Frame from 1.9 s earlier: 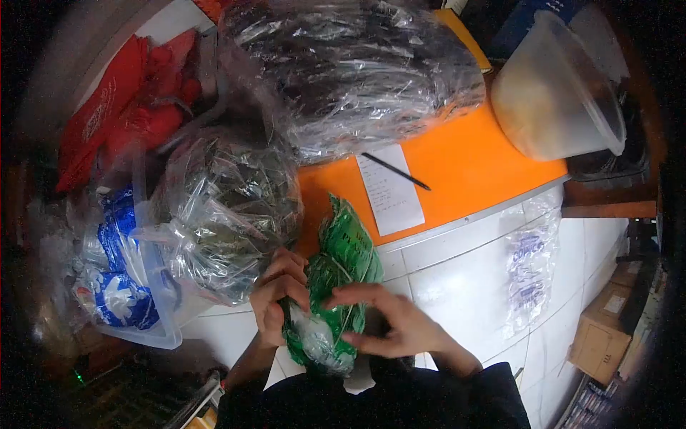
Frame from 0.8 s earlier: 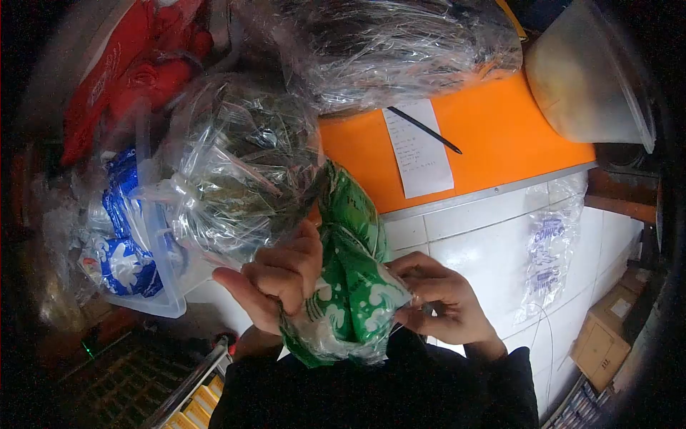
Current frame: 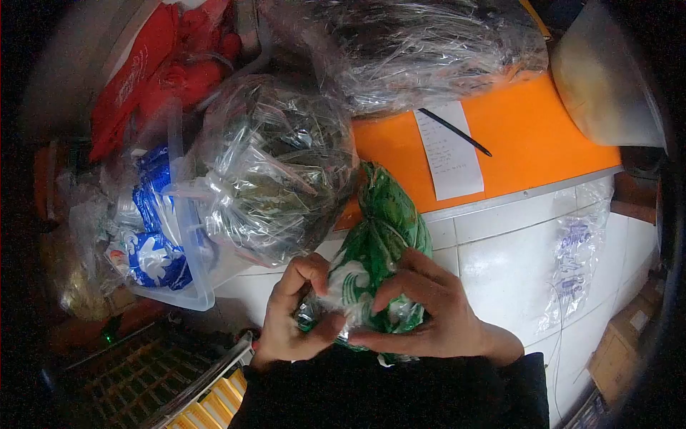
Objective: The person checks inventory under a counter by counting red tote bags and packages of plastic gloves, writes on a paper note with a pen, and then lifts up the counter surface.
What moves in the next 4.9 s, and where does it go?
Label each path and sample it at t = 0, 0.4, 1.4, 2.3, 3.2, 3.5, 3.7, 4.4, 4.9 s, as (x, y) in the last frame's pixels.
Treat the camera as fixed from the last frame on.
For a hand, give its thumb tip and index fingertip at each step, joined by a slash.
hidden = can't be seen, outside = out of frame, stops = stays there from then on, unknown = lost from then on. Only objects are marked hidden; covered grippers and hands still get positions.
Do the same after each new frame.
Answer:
green bundle of plastic glove packs: (373, 268) (385, 277) (373, 275) (376, 271) (386, 273) (392, 273) (382, 276) (376, 283) (401, 273)
left hand: (349, 320)/(321, 289) (365, 330)/(347, 271) (353, 357)/(356, 305) (366, 322)/(357, 277) (364, 314)/(367, 280) (368, 332)/(374, 287) (369, 337)/(378, 284) (401, 328)/(372, 280) (399, 322)/(376, 305)
right hand: (364, 342)/(386, 308) (383, 335)/(394, 313) (386, 335)/(400, 309) (406, 324)/(402, 302) (423, 303)/(434, 288) (434, 312)/(427, 290) (419, 317)/(416, 284) (421, 320)/(426, 303) (460, 302)/(461, 278)

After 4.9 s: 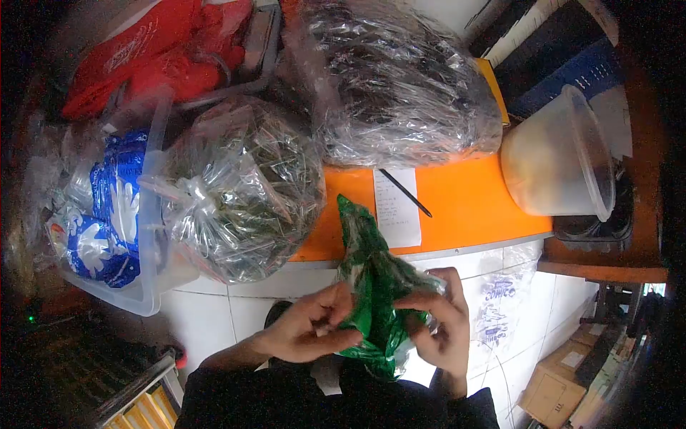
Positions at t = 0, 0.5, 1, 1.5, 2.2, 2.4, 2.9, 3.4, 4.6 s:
green bundle of plastic glove packs: (377, 290) (399, 292) (391, 302) (465, 266) (491, 222) stops
black pen: (405, 192) (405, 192) (405, 192) (405, 192) (405, 192) (405, 192) (405, 192) (411, 199) (424, 243)
loose stack of blue glove packs: (101, 251) (101, 251) (101, 251) (101, 251) (83, 247) (46, 222) (104, 204) (113, 202) (113, 202)
left hand: (358, 338)/(338, 324) (342, 299)/(342, 263) (347, 286)/(350, 281) (320, 314)/(321, 271) (72, 239)/(72, 236) (24, 244)/(28, 237) (72, 236)/(60, 221) (390, 277)/(386, 243) (390, 277)/(386, 247)
right hand: (406, 326)/(409, 304) (445, 319)/(459, 299) (469, 292)/(470, 276) (499, 293)/(496, 277) (474, 259)/(473, 258) (469, 259)/(471, 256) (450, 241)/(452, 225) (432, 221)/(440, 218) (389, 223)/(399, 238)

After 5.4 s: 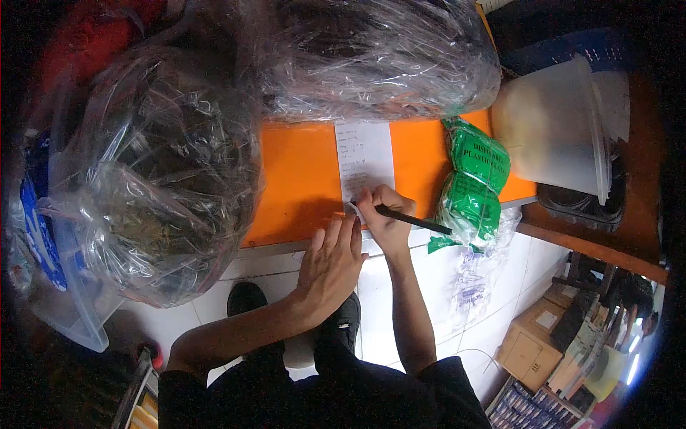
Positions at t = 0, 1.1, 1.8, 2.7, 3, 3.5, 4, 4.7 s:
black pen: (405, 218) (406, 217) (409, 221) (413, 220) (414, 220) (416, 217) (388, 184) (363, 175)
loose stack of blue glove packs: (40, 225) (40, 225) (40, 225) (40, 225) (40, 225) (40, 225) (40, 225) (21, 238)
left hand: (362, 258)/(356, 221) (358, 251)/(351, 223) (355, 248)/(353, 220) (354, 249)/(353, 221) (354, 249)/(354, 219) (353, 248)/(354, 220) (345, 285)/(356, 248) unknown
right hand: (362, 193)/(375, 212) (366, 195)/(378, 210) (371, 195)/(381, 210) (376, 192)/(386, 209) (380, 192)/(389, 210) (381, 192)/(388, 209) (388, 206)/(392, 201) (418, 204)/(417, 203)

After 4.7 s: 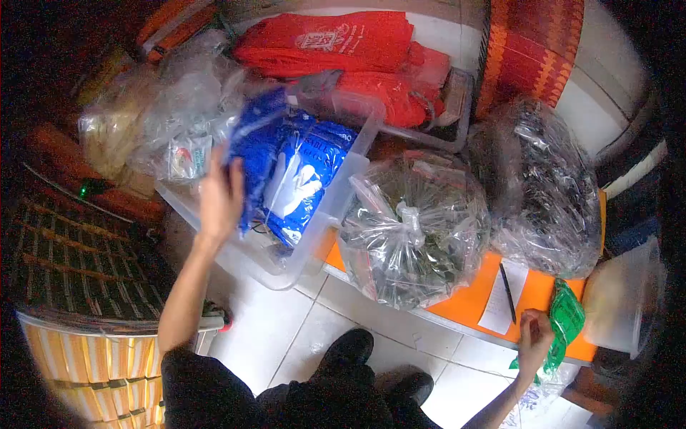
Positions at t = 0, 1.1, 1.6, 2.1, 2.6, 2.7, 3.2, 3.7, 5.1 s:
loose stack of blue glove packs: (253, 156) (247, 118) (212, 131) (469, 223) (501, 317) (505, 318) (496, 316) (498, 323) (534, 371)
tied bundle of blue glove packs: (305, 179) (305, 179) (266, 197) (266, 178) stops
left hand: (235, 162)/(223, 139) (258, 162)/(280, 121) (193, 133)/(179, 114) (405, 299)/(400, 235) (449, 325)/(451, 310) (459, 331)/(463, 316) (453, 325)/(456, 314) (451, 328)/(455, 318) (517, 389)/(522, 368)
right hand: (528, 319)/(527, 318) (516, 334)/(516, 335) (527, 338)/(527, 341) (517, 360)/(579, 290) (561, 339)/(567, 337) (561, 336)/(565, 334) (548, 350)/(550, 363) (551, 346)/(579, 328) (564, 379)/(567, 366)

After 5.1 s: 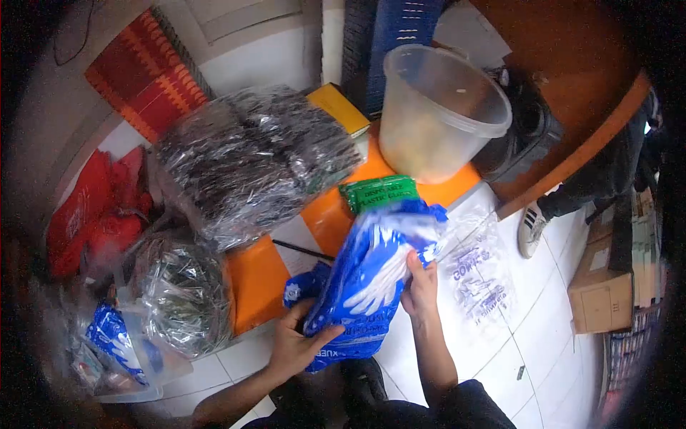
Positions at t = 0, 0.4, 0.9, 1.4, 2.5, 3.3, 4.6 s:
black pen: (302, 251) (302, 251) (302, 251) (302, 251) (302, 251) (302, 251) (349, 282)
loose stack of blue glove packs: (364, 284) (415, 242) (409, 251) (396, 249) (359, 258) (357, 265) (398, 204)
left hand: (335, 325)/(327, 303) (361, 217)/(343, 178) (378, 227)/(373, 210) (354, 232)/(342, 200) (308, 240)/(305, 221) (318, 249)/(314, 243) (323, 309)/(310, 282)
right hand: (412, 252)/(409, 238) (465, 208)/(450, 205) (434, 186)/(423, 185) (435, 204)/(419, 202) (400, 221)/(383, 219) (388, 230)/(376, 227) (320, 274)/(319, 266)

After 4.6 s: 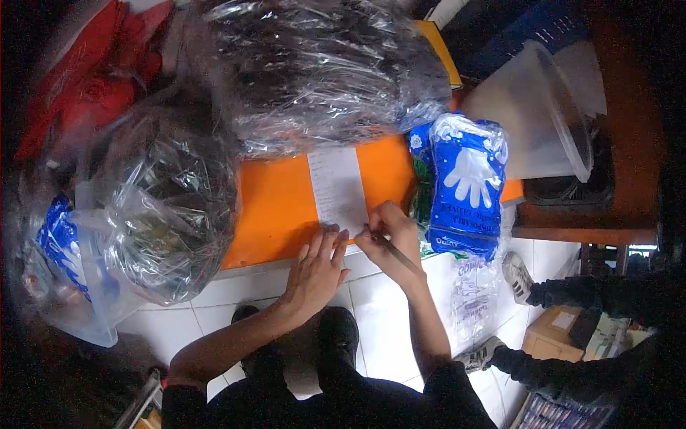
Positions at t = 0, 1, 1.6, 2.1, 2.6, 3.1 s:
black pen: (394, 252) (387, 235) (391, 237) (342, 198) (391, 212) (391, 212)
right hand: (366, 231)/(370, 222) (345, 216)/(356, 229) (352, 214)/(361, 225) (359, 214)/(373, 206) unknown

